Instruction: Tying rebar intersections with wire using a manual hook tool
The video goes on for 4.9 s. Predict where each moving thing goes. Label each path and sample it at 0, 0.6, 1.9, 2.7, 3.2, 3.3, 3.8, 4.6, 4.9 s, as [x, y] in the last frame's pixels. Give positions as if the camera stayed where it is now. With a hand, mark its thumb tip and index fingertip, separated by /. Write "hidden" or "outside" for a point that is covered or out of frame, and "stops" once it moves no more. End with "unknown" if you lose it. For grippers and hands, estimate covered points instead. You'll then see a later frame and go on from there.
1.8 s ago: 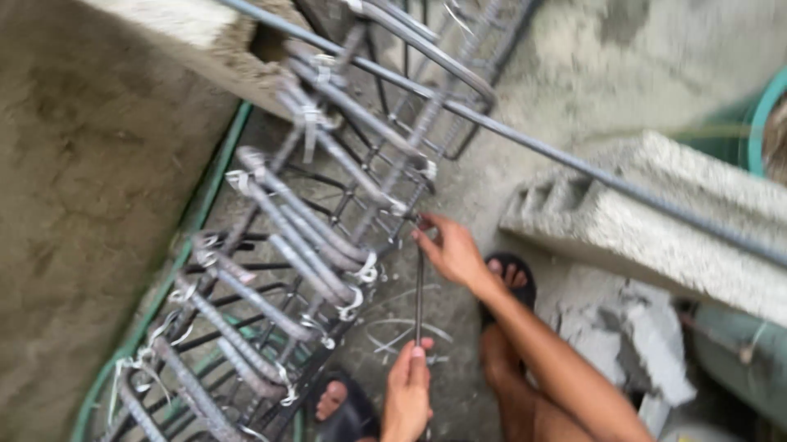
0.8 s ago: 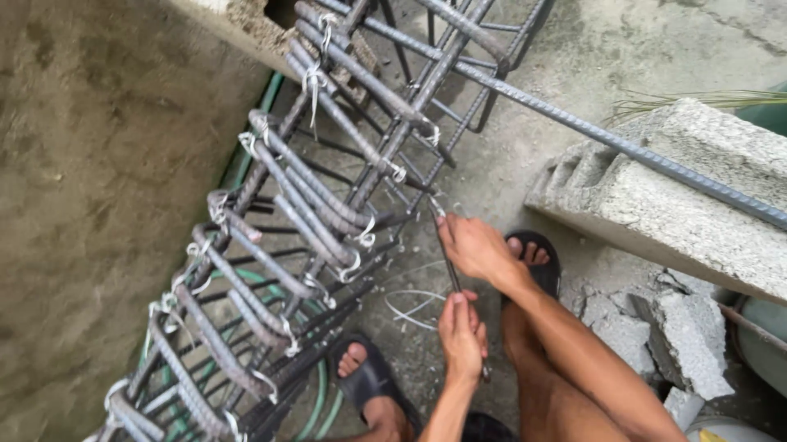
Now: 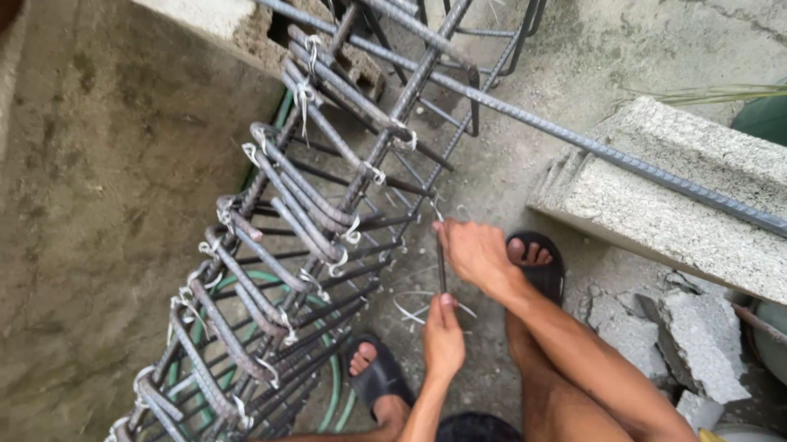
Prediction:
metal rebar tying hook: [443, 282] [444, 285] [437, 292] [435, 289] [429, 295] [430, 296] [437, 293] [428, 289] [422, 290]
left hand: [447, 301]/[455, 306] [449, 306]/[458, 313] [433, 312]/[448, 317] [433, 314]/[451, 323] [429, 316]/[446, 317] [427, 316]/[445, 309] [434, 311]/[455, 299] [422, 309]/[445, 302] [413, 310]/[437, 304]
right hand: [439, 227]/[459, 241] [437, 228]/[451, 227] [454, 222]/[445, 202] [455, 225]/[444, 201] [469, 209]/[451, 199] [470, 211]/[452, 199] [453, 218]/[447, 207] [450, 211]/[439, 205] [451, 211]/[438, 207]

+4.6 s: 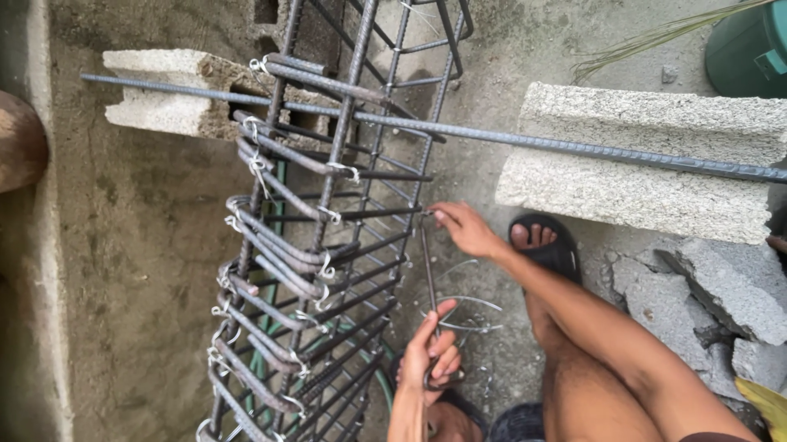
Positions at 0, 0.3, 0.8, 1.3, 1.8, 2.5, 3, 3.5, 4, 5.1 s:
metal rebar tying hook: [432, 295] [427, 297] [440, 300] [472, 290] [470, 301] [457, 306] [441, 307] [450, 307] [482, 295] [446, 309]
left hand: [429, 315]/[452, 303] [422, 318]/[444, 307] [436, 315]/[453, 297] [476, 302]/[496, 294] [495, 350]/[484, 297] [485, 341]/[480, 297] [460, 349]/[457, 308] [480, 360]/[467, 312] [527, 333]/[503, 301] [476, 364]/[465, 327]
right hand: [440, 215]/[430, 210] [442, 214]/[430, 213] [436, 215]/[426, 223] [429, 236]/[439, 234] [427, 237]/[442, 234] [424, 237]/[444, 240] [424, 238]/[452, 235] [426, 241]/[446, 234] [430, 233]/[448, 233] [452, 219]/[443, 216]

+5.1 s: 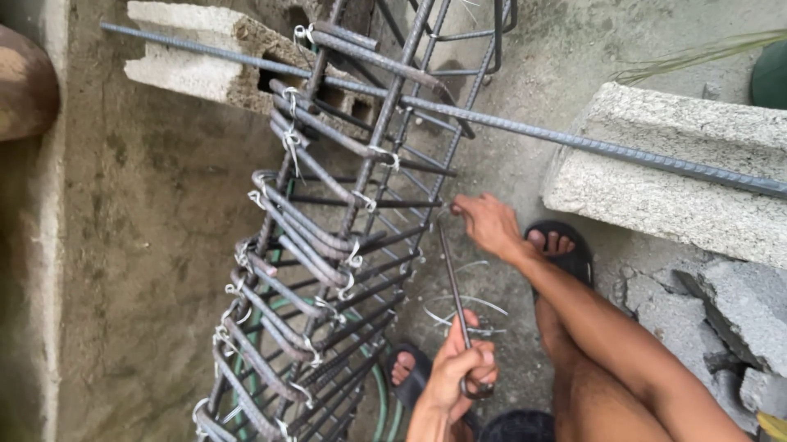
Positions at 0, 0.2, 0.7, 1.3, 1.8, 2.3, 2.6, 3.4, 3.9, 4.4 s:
metal rebar tying hook: [457, 304] [458, 299] [479, 297] [503, 289] [507, 287] [508, 286] [496, 288] [489, 293] stops
left hand: [486, 363]/[476, 324] [487, 356]/[475, 312] [526, 348]/[506, 303] [556, 355]/[529, 304] [578, 341]/[532, 308] [581, 330]/[519, 306] [561, 334]/[524, 311] [520, 314]/[525, 328] [511, 338]/[519, 344] [510, 345]/[526, 349]
right hand: [466, 212]/[457, 209] [460, 213]/[454, 207] [453, 220]/[446, 227] [449, 230]/[457, 227] [447, 223]/[459, 227] [448, 217]/[448, 232] [445, 211]/[440, 232] [452, 213]/[444, 235] [457, 207]/[458, 226] [454, 208]/[463, 223]

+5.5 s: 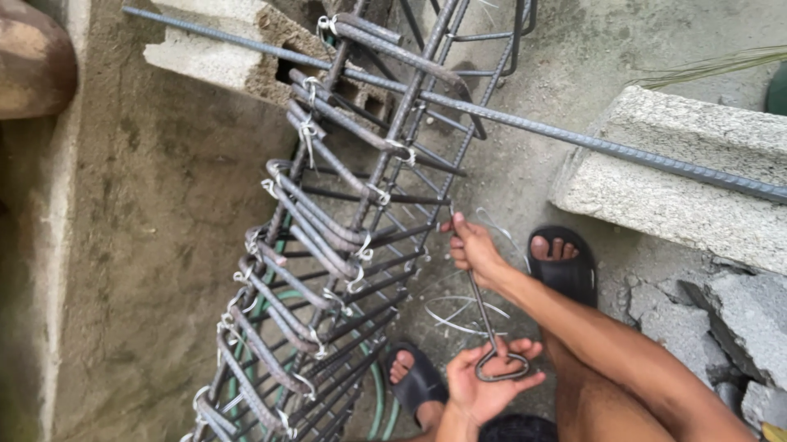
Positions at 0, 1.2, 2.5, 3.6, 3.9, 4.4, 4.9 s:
left hand: [479, 350]/[497, 353] [502, 354]/[509, 338] [498, 333]/[496, 363] [538, 348]/[516, 357] [533, 340]/[502, 354] [484, 345]/[499, 353] [504, 328]/[514, 340]

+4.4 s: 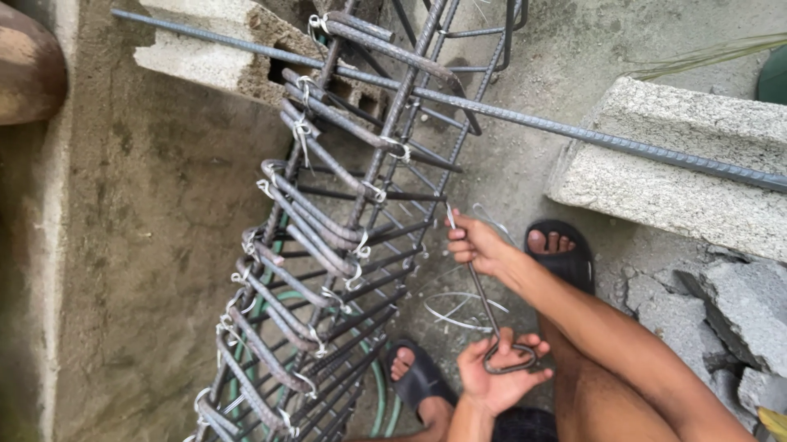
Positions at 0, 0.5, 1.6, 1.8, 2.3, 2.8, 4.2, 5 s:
left hand: [485, 342]/[500, 349] [505, 324]/[515, 336] [511, 337]/[509, 346] [510, 337]/[509, 345] [487, 327]/[505, 355] [503, 333]/[510, 341] [511, 332]/[514, 334] [520, 327]/[519, 315]
right hand: [454, 210]/[451, 223] [451, 214]/[440, 226] [456, 241]/[449, 228] [451, 238]/[446, 227] [448, 223]/[450, 185] [446, 209]/[444, 194] [447, 220]/[456, 190] [455, 236]/[448, 223]

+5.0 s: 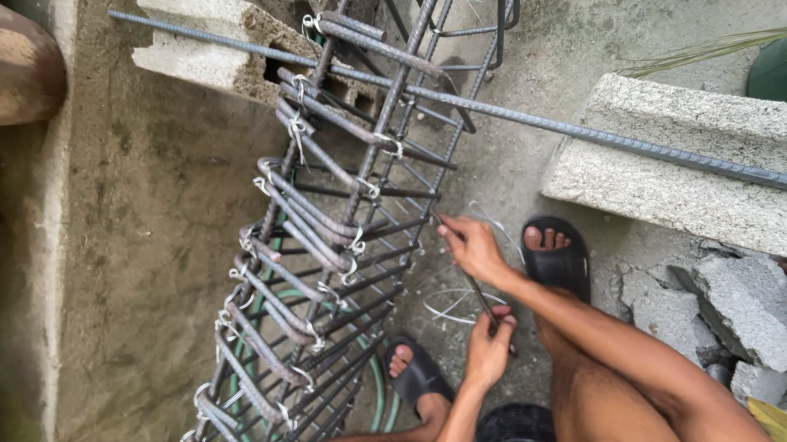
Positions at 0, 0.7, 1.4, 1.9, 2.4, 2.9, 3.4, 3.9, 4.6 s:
metal rebar tying hook: [477, 291] [465, 324] [426, 383] [296, 437] [306, 430] outside outside [325, 396] [316, 395]
silver tie wire: hidden hidden [484, 287] [409, 363] [330, 439] [419, 429] outside [328, 410] [345, 421]
left hand: [510, 324]/[509, 312] [472, 369]/[480, 393] outside outside outside outside outside outside outside
right hand: [444, 233]/[438, 221] [478, 255]/[478, 250] [498, 298]/[500, 296] [418, 368]/[426, 365] [309, 420]/[360, 406] [435, 379]/[476, 372] outside [251, 378]/[344, 396] [243, 372]/[343, 348]

